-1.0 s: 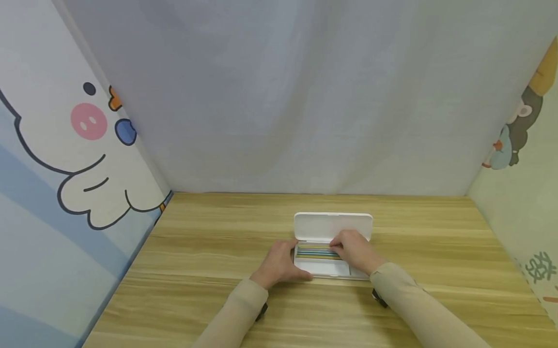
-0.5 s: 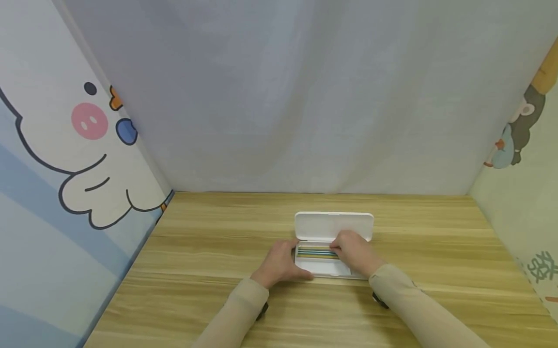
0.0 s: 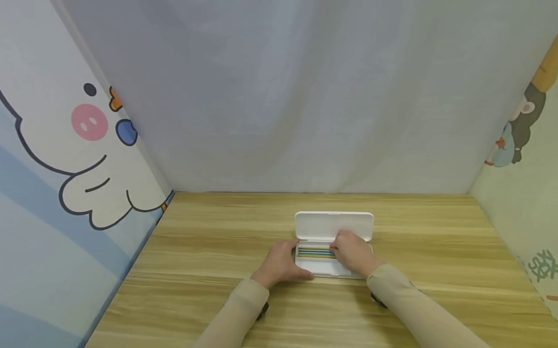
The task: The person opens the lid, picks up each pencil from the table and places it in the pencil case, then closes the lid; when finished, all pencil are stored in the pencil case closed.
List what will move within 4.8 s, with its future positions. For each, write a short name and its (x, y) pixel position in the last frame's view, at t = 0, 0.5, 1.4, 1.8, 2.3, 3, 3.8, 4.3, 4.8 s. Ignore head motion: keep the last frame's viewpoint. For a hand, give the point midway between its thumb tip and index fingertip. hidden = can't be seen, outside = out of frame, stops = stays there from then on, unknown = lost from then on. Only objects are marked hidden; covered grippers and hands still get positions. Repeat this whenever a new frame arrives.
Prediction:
right hand: (325, 247) (324, 244) (341, 224) (358, 209) (360, 209) (356, 218) (357, 223) (358, 233) (357, 239)

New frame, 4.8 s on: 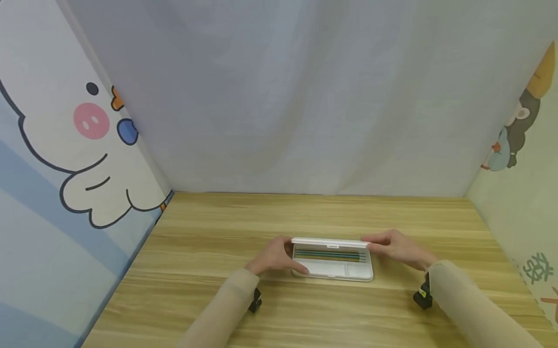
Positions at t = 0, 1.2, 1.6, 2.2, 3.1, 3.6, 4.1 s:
right hand: (355, 240) (355, 250) (356, 252) (354, 253) stops

